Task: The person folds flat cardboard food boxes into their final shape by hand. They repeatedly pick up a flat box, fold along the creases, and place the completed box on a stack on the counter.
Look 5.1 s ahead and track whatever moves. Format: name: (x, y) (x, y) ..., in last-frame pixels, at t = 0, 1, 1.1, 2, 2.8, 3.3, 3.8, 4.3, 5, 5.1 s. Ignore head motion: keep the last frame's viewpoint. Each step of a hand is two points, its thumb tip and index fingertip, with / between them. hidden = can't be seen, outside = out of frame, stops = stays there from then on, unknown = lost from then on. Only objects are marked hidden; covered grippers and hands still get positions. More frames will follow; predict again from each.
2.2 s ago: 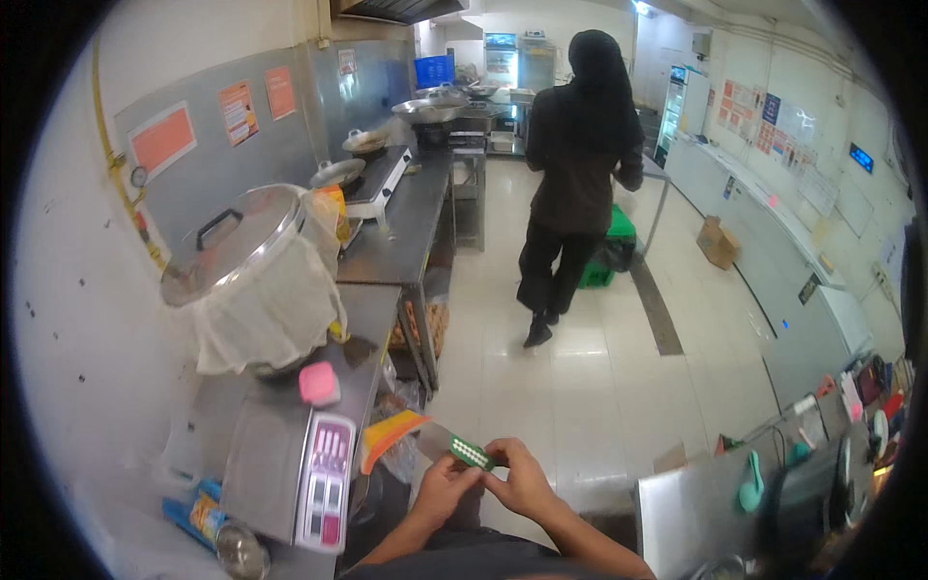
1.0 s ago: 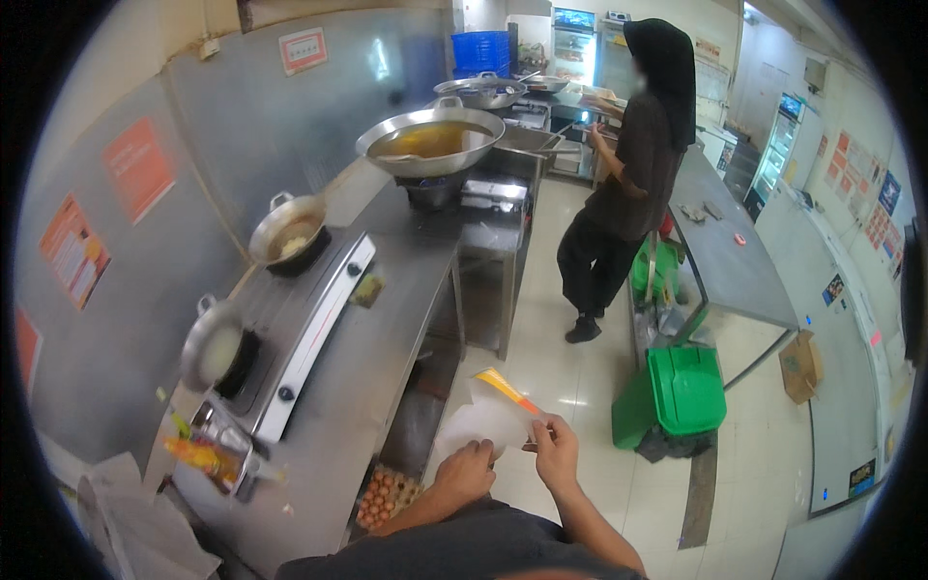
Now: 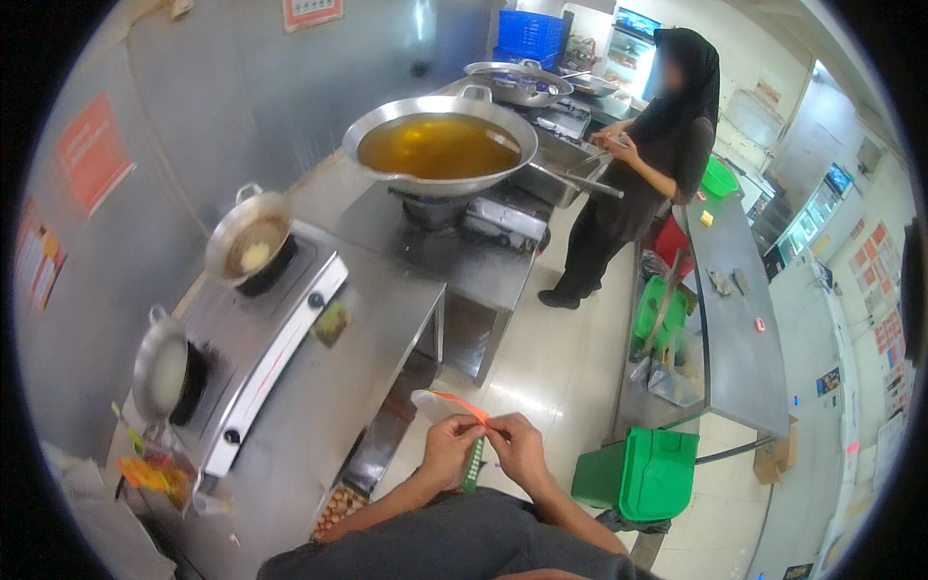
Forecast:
printed cardboard food box: (455, 418) outside outside hidden hidden hidden hidden hidden hidden hidden
left hand: (482, 429)/(483, 423) outside outside unknown
right hand: (489, 429)/(491, 423) outside outside unknown

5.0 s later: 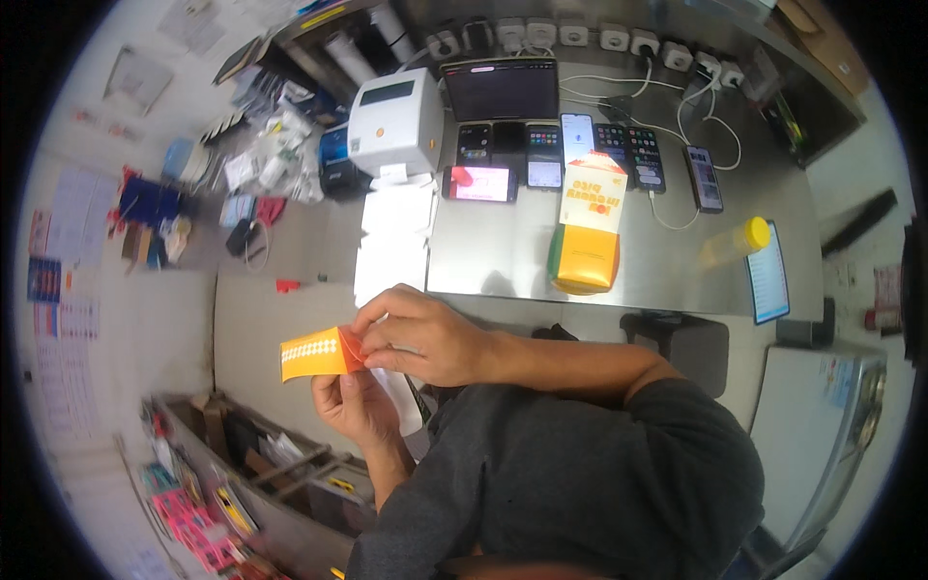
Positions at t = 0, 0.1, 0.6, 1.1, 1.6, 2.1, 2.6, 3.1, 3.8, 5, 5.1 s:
printed cardboard food box: (341, 360) (322, 318) (302, 251) (324, 269) (310, 296) (336, 334) (337, 301) (386, 339) (382, 372) (396, 356) (398, 355)
left hand: (346, 374)/(335, 356) (326, 333)/(319, 315) (305, 269)/(302, 250) (324, 289)/(313, 265) (315, 309)/(308, 288) (343, 348)/(334, 326) (345, 346)/(341, 347) (362, 362)/(363, 364) (366, 333)/(380, 319) (388, 327)/(399, 322) (391, 330)/(400, 323)
right hand: (372, 368)/(371, 354) (352, 331)/(352, 319) (319, 264)/(321, 257) (340, 285)/(345, 279) (332, 312)/(333, 308) (353, 352)/(355, 345) (372, 328)/(375, 296) (392, 328)/(406, 306) (391, 342)/(387, 337) (399, 323)/(406, 326) (401, 323)/(409, 326)

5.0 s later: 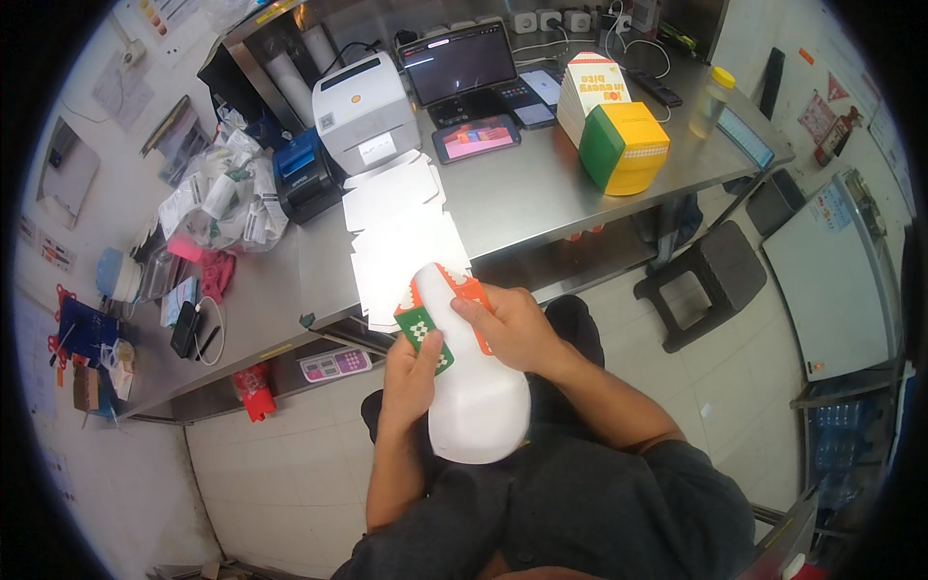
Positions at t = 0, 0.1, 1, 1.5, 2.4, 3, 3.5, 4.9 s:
printed cardboard food box: (464, 370) (465, 369) (392, 341) (448, 364) (618, 109) (610, 127) (608, 137) (612, 121)
left hand: (433, 334)/(444, 327) (439, 338)/(444, 330) (386, 391)/(396, 351) (433, 377)/(394, 330) (447, 334)/(433, 300) (442, 339)/(432, 312) (447, 330)/(445, 306) (401, 297)/(405, 280)
right hand: (457, 300)/(462, 316) (459, 304)/(465, 317) (442, 349)/(427, 320) (468, 295)/(439, 300) (636, 87)/(623, 92) (632, 103)/(633, 105) (602, 104)/(601, 100) (518, 192)/(516, 195)

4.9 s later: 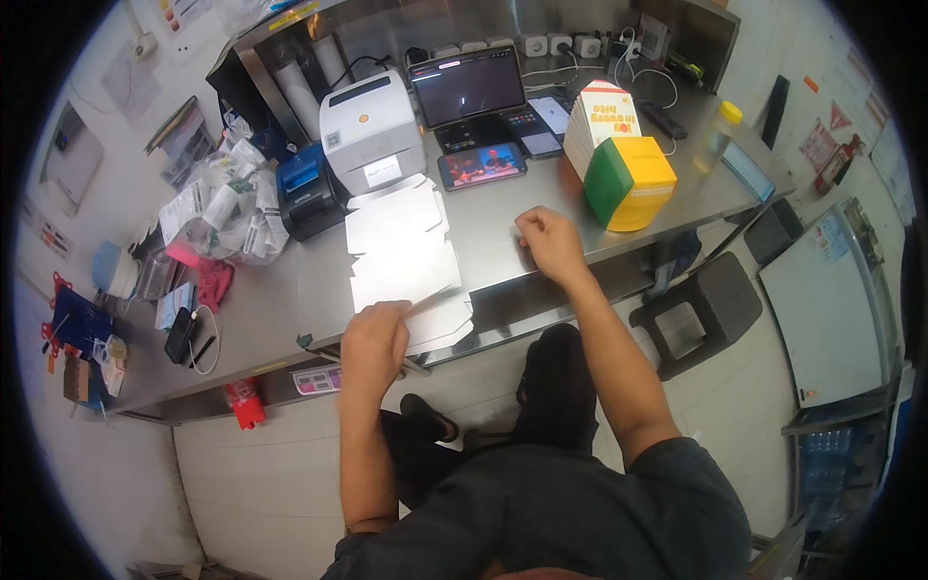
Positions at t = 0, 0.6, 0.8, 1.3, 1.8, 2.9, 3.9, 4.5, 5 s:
printed cardboard food box: (402, 254) (343, 301) (398, 295) (342, 292) (318, 360) (277, 380) (309, 352) (292, 384) (328, 409)
left hand: (399, 324)/(404, 308) (345, 376)/(339, 368) (413, 396)/(423, 378) (407, 382)/(405, 380) (405, 381)/(401, 373) (379, 393)/(371, 374) (413, 398)/(391, 362) (341, 387)/(316, 366) (383, 389)/(365, 371)
right hand: (521, 223)/(519, 225) (505, 247)/(497, 250) (457, 333)/(441, 332) (429, 363)/(419, 349) (423, 380)/(422, 370) (409, 400)/(402, 390) (401, 398)/(372, 340) (398, 380)/(387, 354) (397, 366)/(390, 355)

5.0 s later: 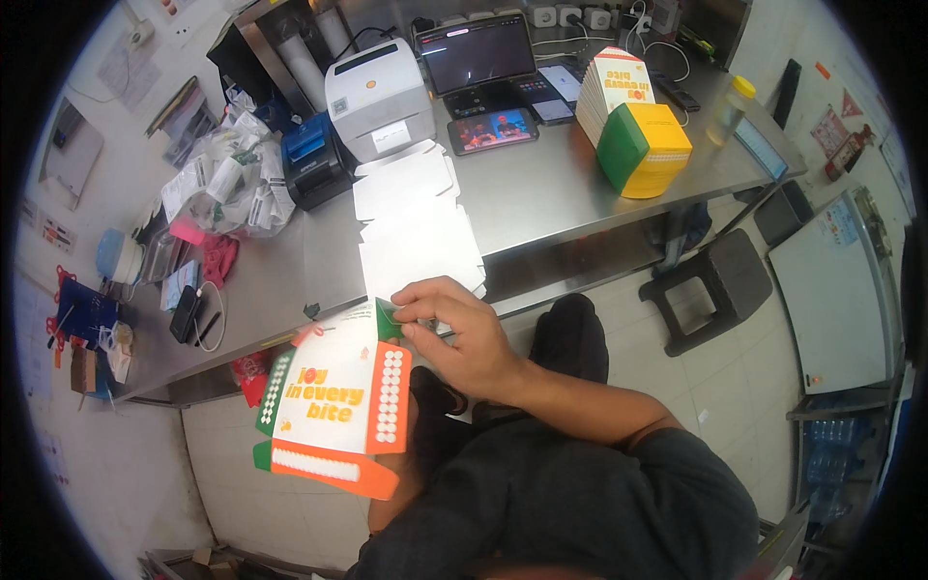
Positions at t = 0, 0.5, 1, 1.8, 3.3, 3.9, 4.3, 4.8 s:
printed cardboard food box: (336, 377) (329, 370) (320, 382) (329, 351) (385, 396) (359, 384) stops
left hand: (393, 357)/(375, 338) (390, 349)/(374, 329) (360, 369)/(355, 339) (412, 355)/(389, 327) (359, 383)/(353, 380) (343, 394)/(336, 381) (352, 389)/(345, 368) (360, 393)/(349, 374)
right hand: (409, 331)/(402, 320) (408, 327)/(398, 327) (400, 353)/(399, 346) (392, 379)/(359, 349) (368, 369)/(362, 373) (370, 386)/(365, 378) (374, 386)/(370, 376) (378, 393)/(372, 384)

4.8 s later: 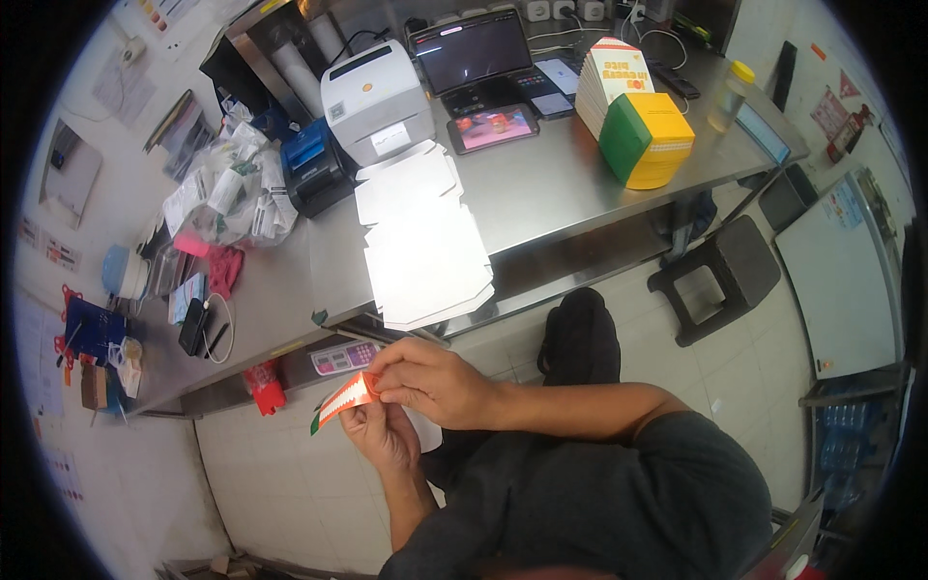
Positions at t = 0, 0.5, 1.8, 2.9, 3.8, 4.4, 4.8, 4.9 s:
printed cardboard food box: (370, 394) (368, 397) (394, 305) (334, 379) (343, 372) (345, 377) (340, 358) (349, 358)
left hand: (371, 399)/(359, 380) (369, 399)/(360, 382) (427, 387)/(425, 366) (410, 359)/(403, 349) (404, 369)/(393, 347) (406, 367)/(395, 354) (408, 372)/(396, 354) (413, 370)/(401, 353)
right hand: (389, 398)/(382, 389) (386, 398)/(384, 389) (456, 313)/(452, 317) (426, 363)/(421, 350) (422, 369)/(424, 361) (427, 372)/(429, 363) (426, 374)/(422, 352) (428, 376)/(414, 340)

